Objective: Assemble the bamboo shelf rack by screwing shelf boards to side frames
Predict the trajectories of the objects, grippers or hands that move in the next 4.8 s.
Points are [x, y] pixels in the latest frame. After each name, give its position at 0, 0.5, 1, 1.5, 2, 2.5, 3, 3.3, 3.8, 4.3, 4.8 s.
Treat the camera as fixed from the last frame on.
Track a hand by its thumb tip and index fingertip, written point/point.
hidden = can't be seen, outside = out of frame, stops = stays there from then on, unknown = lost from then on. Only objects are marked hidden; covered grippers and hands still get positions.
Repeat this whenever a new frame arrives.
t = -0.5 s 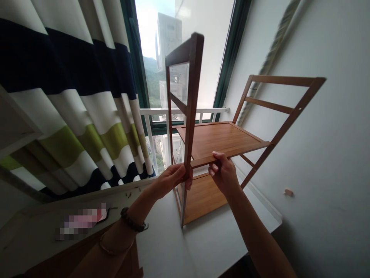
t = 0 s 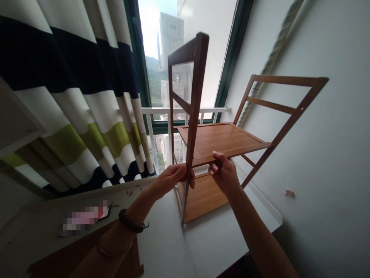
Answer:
metal hex key: [147, 226] [147, 226] [147, 226] [147, 226] [147, 222] [168, 175] [177, 166] [179, 166] stops
left hand: [186, 167]/[194, 178] [185, 166]/[192, 172] [187, 167]/[191, 171] [161, 176]/[166, 177] [152, 223]/[150, 218] [166, 180]/[169, 174] [178, 174]/[180, 164] [178, 173]/[179, 164] [179, 175]/[181, 166] [178, 175]/[179, 165] [181, 175]/[183, 167]

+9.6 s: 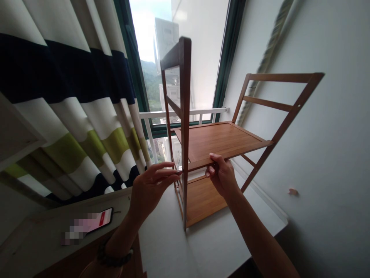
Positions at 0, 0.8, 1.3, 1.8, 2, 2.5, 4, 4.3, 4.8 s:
bamboo shelf board: [216, 143] [223, 140] [225, 143] [224, 139] [223, 141] [220, 142] [217, 144] stops
metal hex key: [177, 171] [180, 172] [176, 184] [176, 176] [176, 175] [180, 181] [178, 171] [175, 168] [176, 163]
left hand: [177, 178]/[175, 169] [178, 175]/[173, 166] [173, 179]/[181, 175] [175, 177]/[176, 170] [172, 175]/[175, 170] [177, 178]/[178, 171] [174, 185]/[181, 174] [174, 175]/[174, 170] [177, 176]/[183, 164]

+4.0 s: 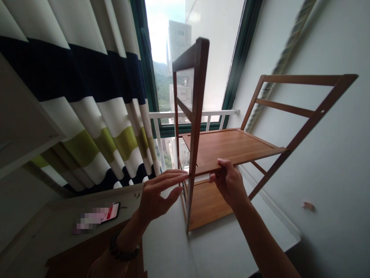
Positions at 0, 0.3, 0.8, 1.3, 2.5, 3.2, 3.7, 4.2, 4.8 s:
metal hex key: [185, 175] [182, 171] [184, 166] [184, 169] [182, 182] [184, 180] [184, 182] [184, 181] [183, 178]
left hand: [181, 189]/[188, 179] [180, 178]/[181, 174] [184, 179]/[190, 168] [184, 179]/[190, 168] [184, 183]/[183, 176] [183, 179]/[182, 179] [183, 174]/[179, 159] [179, 184]/[187, 182] [182, 183]/[183, 175]
right hand: [218, 159]/[222, 165] [218, 160]/[221, 166] [218, 159]/[221, 166] [218, 159]/[221, 166] [215, 164]/[217, 174] [216, 162]/[216, 170] stops

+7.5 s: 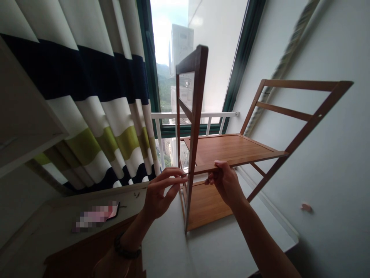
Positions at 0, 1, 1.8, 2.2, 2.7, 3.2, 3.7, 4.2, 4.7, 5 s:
metal hex key: [184, 175] [182, 181] [181, 169] [182, 177] [182, 172] [183, 172] [178, 164] [181, 186] [182, 177] [183, 171]
left hand: [179, 185]/[188, 183] [181, 198]/[193, 191] [174, 185]/[185, 165] [181, 189]/[189, 182] [180, 179]/[183, 174] [182, 176]/[180, 169] [184, 179]/[180, 169] [180, 184]/[186, 180] [180, 179]/[180, 171] [178, 176]/[182, 168]

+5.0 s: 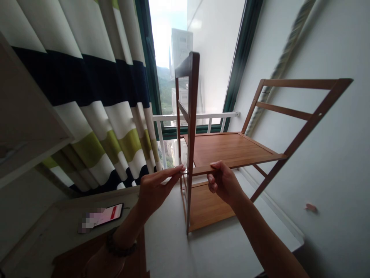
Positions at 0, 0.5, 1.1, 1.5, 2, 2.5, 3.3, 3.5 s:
metal hex key: [183, 171] [183, 176] [183, 177] [182, 171] [180, 173] [181, 174] [181, 176] [181, 187]
left hand: [179, 177]/[183, 168] [180, 186]/[186, 182] [182, 180]/[180, 171] [180, 176]/[182, 168] [180, 185]/[184, 182] [180, 178]/[181, 173] [179, 185]/[183, 181] [178, 191]/[184, 181]

